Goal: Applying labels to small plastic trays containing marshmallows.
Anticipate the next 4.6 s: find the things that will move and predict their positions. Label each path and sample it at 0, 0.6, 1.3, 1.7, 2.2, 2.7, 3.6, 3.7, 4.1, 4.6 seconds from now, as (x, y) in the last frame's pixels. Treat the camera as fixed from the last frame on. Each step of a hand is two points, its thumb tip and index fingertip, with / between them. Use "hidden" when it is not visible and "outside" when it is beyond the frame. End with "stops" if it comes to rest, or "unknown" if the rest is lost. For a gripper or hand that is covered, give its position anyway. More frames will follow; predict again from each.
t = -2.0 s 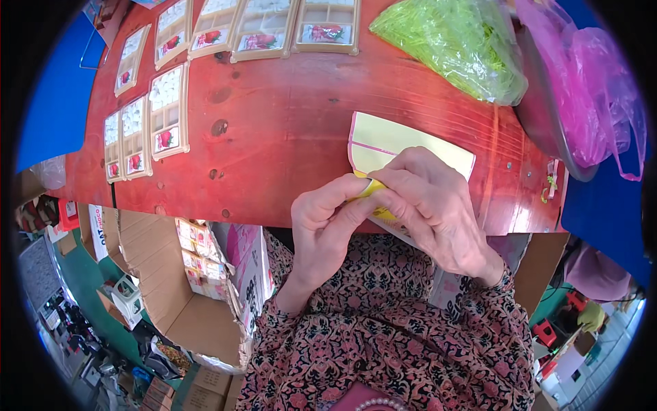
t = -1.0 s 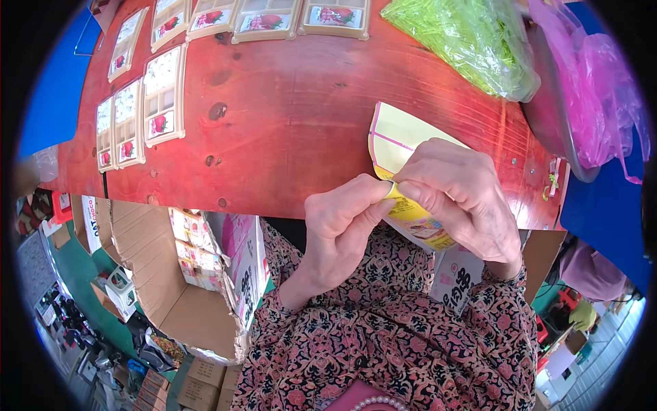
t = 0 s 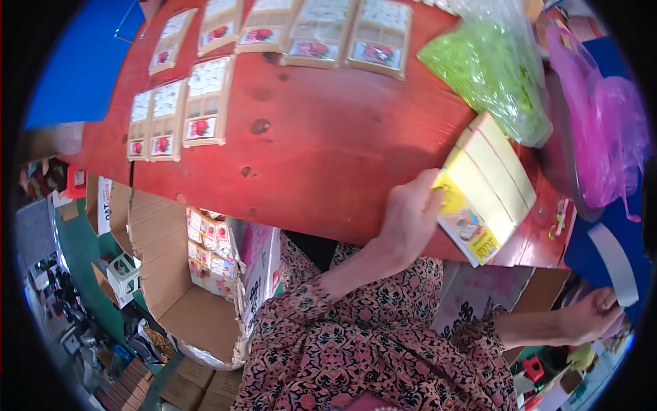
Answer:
long yellow label: (615, 263) (553, 225) (564, 233) (380, 221) (349, 195) (339, 168) (294, 226) (294, 228) (298, 231) (301, 235)
beige plastic tray of marshmallows: (379, 37) (382, 37) (334, 146) (338, 150) (338, 150) (338, 150) (297, 208) (294, 212) (297, 214) (299, 217)
left hand: (441, 192)/(442, 175) (407, 46)/(395, 17) (365, 189)/(350, 134) (298, 154)/(333, 144) (289, 180)/(280, 179) (287, 157)/(278, 157) (270, 237)/(244, 232) (277, 243)/(244, 235) (294, 245)/(290, 222) (299, 247)/(291, 225)
right hand: (622, 297)/(612, 309) (593, 244)/(592, 223) (576, 245)/(554, 237) (438, 299)/(433, 280) (398, 216)/(406, 189) (388, 176)/(397, 167) (340, 220)/(342, 214) (336, 221)/(338, 215) (337, 220)/(336, 207) (338, 223)/(338, 213)

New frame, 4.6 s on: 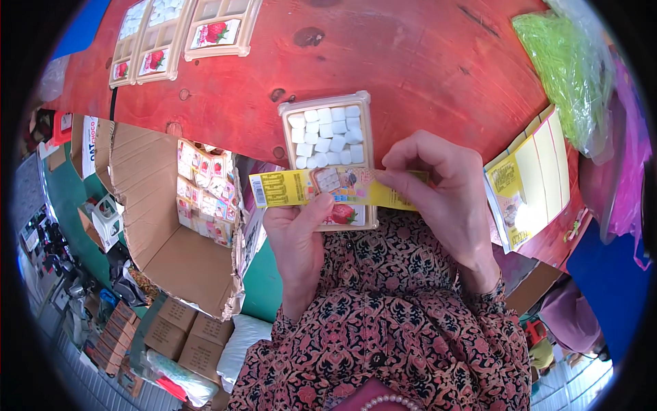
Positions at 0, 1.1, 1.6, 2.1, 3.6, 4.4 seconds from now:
long yellow label: (335, 185) (334, 234) (346, 273) (351, 290) (351, 277) (352, 276)
beige plastic tray of marshmallows: (331, 161) (325, 191) (303, 312) (306, 318) (296, 294) (309, 298)
left hand: (326, 199)/(317, 169) (309, 228)/(322, 211) (297, 277)/(311, 254) (299, 276)/(314, 271) (303, 260)/(329, 256) (310, 264)/(327, 262)
right hand: (390, 179)/(393, 166) (374, 261)/(384, 243) (372, 290)/(364, 280) (377, 313)/(360, 294) (346, 259)/(356, 253) (341, 253)/(345, 245)

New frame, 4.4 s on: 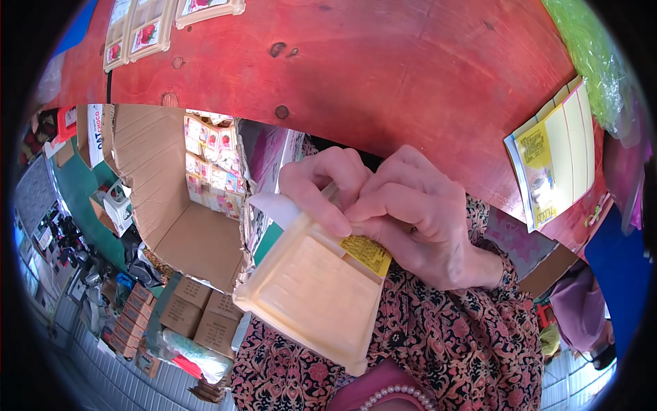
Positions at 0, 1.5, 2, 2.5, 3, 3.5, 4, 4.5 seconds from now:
long yellow label: (366, 253) (413, 225) (396, 239) (393, 226) (396, 219) (397, 218) (381, 234) (359, 211)
beige plastic tray of marshmallows: (318, 277) (430, 263) (415, 247) (405, 237) (404, 230) (402, 233) (387, 243) (417, 182)
left hand: (320, 239)/(339, 236) (362, 240)/(377, 219) (376, 244)/(377, 225) (392, 218)/(382, 207) (396, 207)/(375, 202) (396, 205)/(375, 198) (377, 191)/(374, 176) (374, 249)/(372, 221)
right hand: (355, 225)/(359, 217) (411, 246)/(409, 214) (417, 235)/(411, 216) (408, 229)/(410, 216) (407, 221)/(411, 211) (405, 233)/(410, 226) (395, 244)/(385, 252) (385, 236)/(383, 195)

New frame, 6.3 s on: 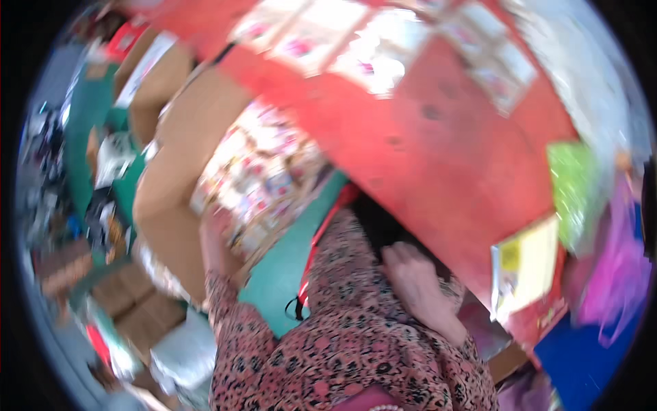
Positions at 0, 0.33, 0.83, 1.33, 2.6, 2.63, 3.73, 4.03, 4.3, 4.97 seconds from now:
stack of pale yellow label backing sheets: (525, 265) (525, 265) (526, 256) (521, 258) (511, 270) (512, 271) (523, 269) stops
beige plastic tray of marshmallows: (503, 76) (503, 76) (504, 73) (478, 123) (472, 154) stops
long yellow label: (509, 272) (509, 272) (502, 262) (492, 263) (466, 275) (468, 275) (486, 281) stops
clear plastic tray lid: (503, 76) (503, 76) (506, 73) (482, 123) (473, 153) stops
left hand: (218, 202)/(223, 204) (184, 157)/(192, 150) (503, 89)/(510, 59) (458, 168)/(485, 118) (449, 280)/(454, 277) (451, 280)/(457, 277) (479, 282)/(480, 279) (476, 286)/(479, 283) (477, 284)/(479, 279) (478, 280)/(477, 281)
right hand: (388, 271)/(391, 261) (418, 282)/(423, 266) (488, 279)/(523, 264) (468, 288)/(507, 263) (458, 287)/(476, 268) (460, 287)/(476, 269) (481, 291)/(489, 279) (478, 293)/(486, 284) stops

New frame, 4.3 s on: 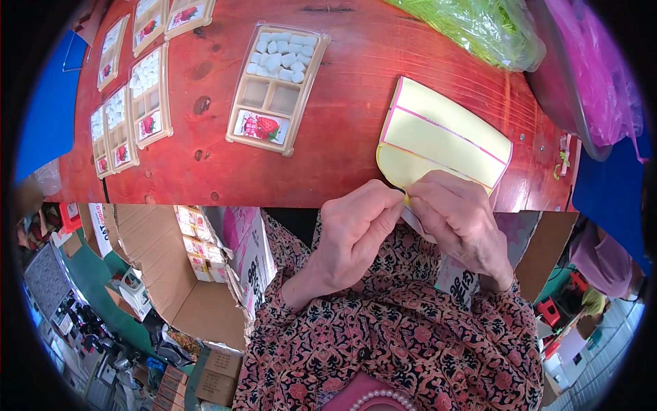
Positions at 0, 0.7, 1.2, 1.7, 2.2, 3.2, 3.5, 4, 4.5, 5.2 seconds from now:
stack of pale yellow label backing sheets: (443, 152) (452, 149) (453, 149) (471, 139) (505, 120) stops
beige plastic tray of marshmallows: (276, 87) (276, 87) (276, 87) (276, 87) (276, 87) (291, 103) (285, 103) (285, 103) (285, 103) (294, 100)
long yellow label: (408, 195) (412, 196) (413, 195) (553, 193) (556, 185) (502, 145) (353, 144) (287, 179) (265, 156) (430, 42)
clear plastic tray lid: (276, 85) (276, 85) (276, 85) (276, 85) (276, 85) (291, 101) (285, 100) (285, 100) (285, 100) (293, 99)
left hand: (399, 208)/(400, 199) (399, 202)/(402, 202) (405, 203)/(403, 199) (404, 171)/(399, 171) (343, 133)/(332, 107) (333, 153)/(265, 89) (344, 333)/(316, 140) (246, 184)/(238, 154) (235, 157)/(216, 138) (329, 141)/(254, 74)
right hand: (413, 212)/(413, 197) (409, 212)/(411, 196) (417, 202)/(417, 194) (577, 196)/(582, 187) (610, 213)/(606, 179) (581, 151)/(553, 134) (359, 194)/(357, 163) (374, 146)/(364, 122) (334, 179)/(329, 139) (468, 112)/(459, 103)

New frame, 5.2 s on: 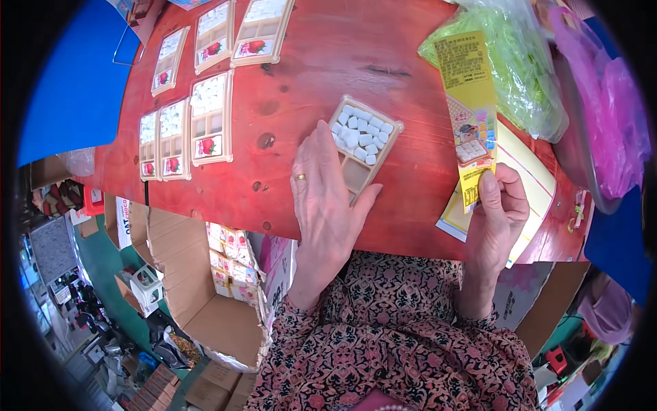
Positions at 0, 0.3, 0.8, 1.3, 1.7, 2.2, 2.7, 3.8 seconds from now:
long yellow label: (470, 118) (466, 123) (467, 128) (460, 132) (462, 134) (445, 142) (442, 156) (457, 151)
clear plastic tray lid: (352, 152) (341, 148) (282, 128) (282, 128) (282, 128) (282, 128) (282, 128) (288, 145)
small white marshmallow: hidden hidden (342, 142) (344, 142) (313, 151) (316, 8) hidden hidden
left hand: (375, 190)/(319, 124) (360, 183)/(300, 129) (332, 170)/(314, 139) (339, 153)/(336, 138) (313, 163)/(307, 152) (313, 6)/(311, 8) outside (312, 157)/(255, 126)
right hand: (494, 179)/(487, 170) (491, 179)/(483, 171) (488, 181)/(484, 171) (488, 182)/(481, 175) (485, 185)/(481, 179) (471, 182)/(468, 177) (468, 191)/(466, 190) (481, 198)/(477, 191)

